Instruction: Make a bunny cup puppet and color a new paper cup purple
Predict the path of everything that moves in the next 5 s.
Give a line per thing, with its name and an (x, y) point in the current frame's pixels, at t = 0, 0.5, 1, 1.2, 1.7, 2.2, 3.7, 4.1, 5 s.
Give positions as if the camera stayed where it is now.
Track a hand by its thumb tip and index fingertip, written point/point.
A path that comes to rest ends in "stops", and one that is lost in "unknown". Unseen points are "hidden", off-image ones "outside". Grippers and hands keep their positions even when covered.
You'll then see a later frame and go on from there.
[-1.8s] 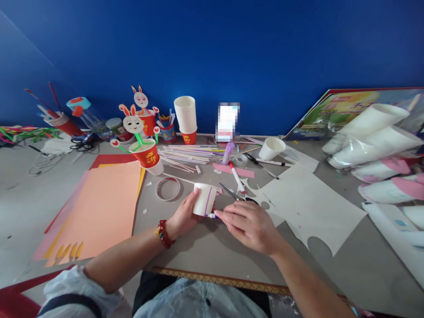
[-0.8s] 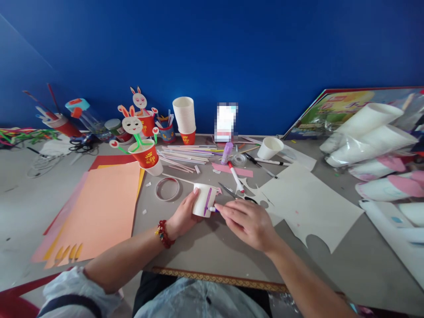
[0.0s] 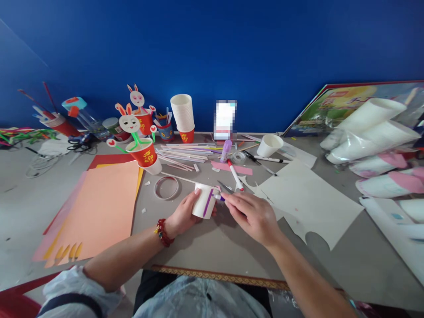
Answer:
purple marker with white barrel: (221, 199) (215, 212) (215, 211) (216, 209) (214, 214) (222, 200) (224, 198) (224, 196) (216, 211)
right hand: (231, 204)/(220, 196) (225, 213)/(214, 207) (225, 212)/(214, 207) (227, 210)/(215, 205) (224, 215)/(213, 211) (230, 205)/(219, 198) (231, 203)/(221, 197) (233, 202)/(223, 195) (225, 212)/(215, 207)

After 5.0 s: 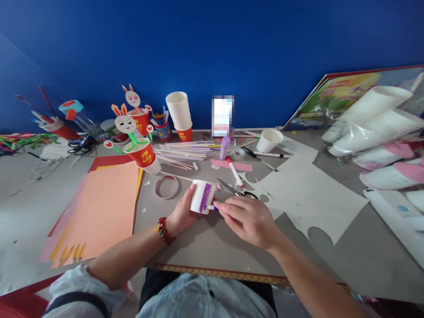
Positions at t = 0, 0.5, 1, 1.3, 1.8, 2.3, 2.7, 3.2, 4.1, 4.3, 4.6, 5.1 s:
purple marker with white barrel: (215, 208) (214, 214) (213, 220) (213, 216) (218, 207) (224, 195) (224, 194) (215, 207) (215, 206) (221, 195) (213, 210) (215, 206)
right hand: (225, 209)/(215, 205) (223, 216)/(213, 213) (223, 217)/(212, 214) (223, 214)/(213, 211) (226, 210)/(216, 205) (232, 202)/(222, 196) (233, 200)/(222, 193) (225, 208)/(215, 201) (227, 206)/(216, 203) (231, 200)/(220, 195) (225, 209)/(215, 206) (226, 207)/(215, 203)

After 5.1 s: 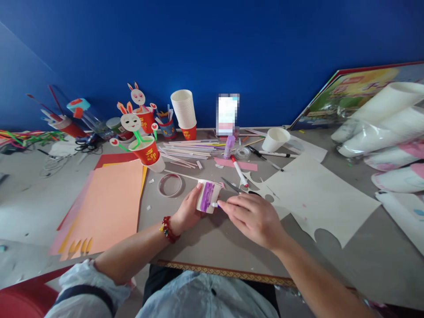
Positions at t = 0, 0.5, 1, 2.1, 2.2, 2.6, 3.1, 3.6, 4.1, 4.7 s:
purple marker with white barrel: (218, 205) (218, 206) (225, 194) (224, 196) (225, 194) (220, 204) (219, 208) (216, 218) (227, 196) (221, 210)
right hand: (229, 206)/(219, 202) (229, 209)/(219, 205) (234, 199)/(225, 193) (233, 200)/(223, 195) (234, 200)/(224, 193) (228, 209)/(218, 204) (228, 212)/(218, 207) (226, 216)/(217, 212) (232, 201)/(227, 198) (228, 209)/(223, 206)

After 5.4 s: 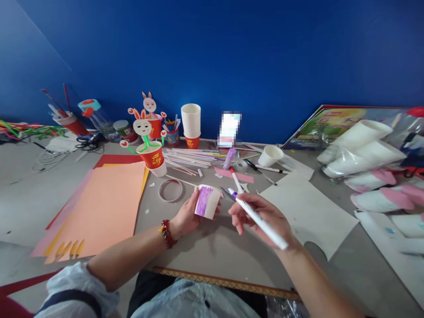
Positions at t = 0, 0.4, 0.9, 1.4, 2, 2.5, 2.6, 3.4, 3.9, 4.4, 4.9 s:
purple marker with white barrel: (257, 218) (249, 206) (244, 207) (242, 207) (241, 218) (241, 209) (241, 217) (244, 218) (244, 223) (244, 210) (240, 226)
left hand: (198, 186)/(218, 195) (204, 188)/(218, 196) (203, 189)/(220, 196) (203, 189)/(220, 197) (205, 190)/(221, 195) (205, 190)/(222, 195) (205, 191)/(221, 195) (205, 191)/(219, 194) (205, 191)/(219, 194) (205, 190)/(221, 195) (203, 188)/(219, 198)
right hand: (250, 212)/(239, 201) (235, 201)/(233, 200) (235, 205)/(231, 201) (235, 205)/(230, 203) (233, 211)/(227, 212) (233, 208)/(227, 207) (232, 212)/(227, 213) (235, 213)/(229, 213) (234, 215)/(227, 216) (235, 209)/(229, 207) (231, 220)/(225, 222)

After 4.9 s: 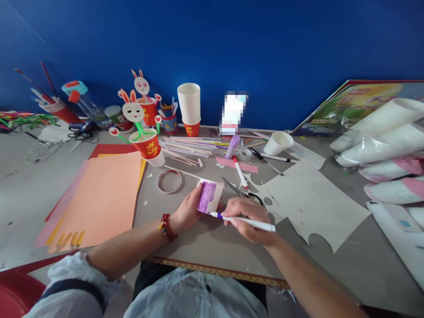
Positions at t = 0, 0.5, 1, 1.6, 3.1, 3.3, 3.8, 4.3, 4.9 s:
purple marker with white barrel: (242, 221) (241, 220) (244, 222) (240, 219) (237, 222) (239, 210) (239, 213) (245, 212) (244, 214)
right hand: (232, 213)/(226, 216) (232, 215)/(224, 216) (232, 217)/(225, 218) (230, 213)/(223, 213) (228, 216)/(222, 217) (230, 210)/(224, 208) (230, 210)/(224, 208) (234, 205)/(228, 204) (233, 205)/(228, 207)

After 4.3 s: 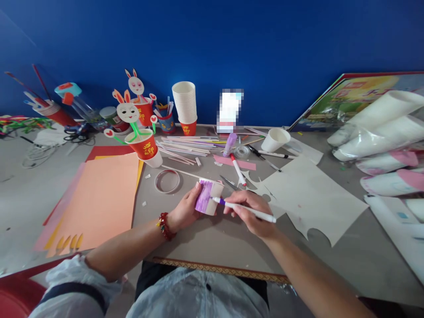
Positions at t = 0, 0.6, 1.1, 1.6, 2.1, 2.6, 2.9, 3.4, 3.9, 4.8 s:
purple marker with white barrel: (243, 209) (242, 211) (242, 205) (245, 202) (242, 217) (245, 219) (241, 221) (240, 220) (238, 223) (245, 202)
right hand: (232, 203)/(226, 202) (231, 204)/(226, 206) (232, 201)/(227, 201) (233, 200)/(228, 200) (231, 209)/(226, 212) (232, 214)/(226, 218) (230, 215)/(224, 217) (230, 216)/(223, 219) (227, 220)/(219, 221) (235, 199)/(228, 197)

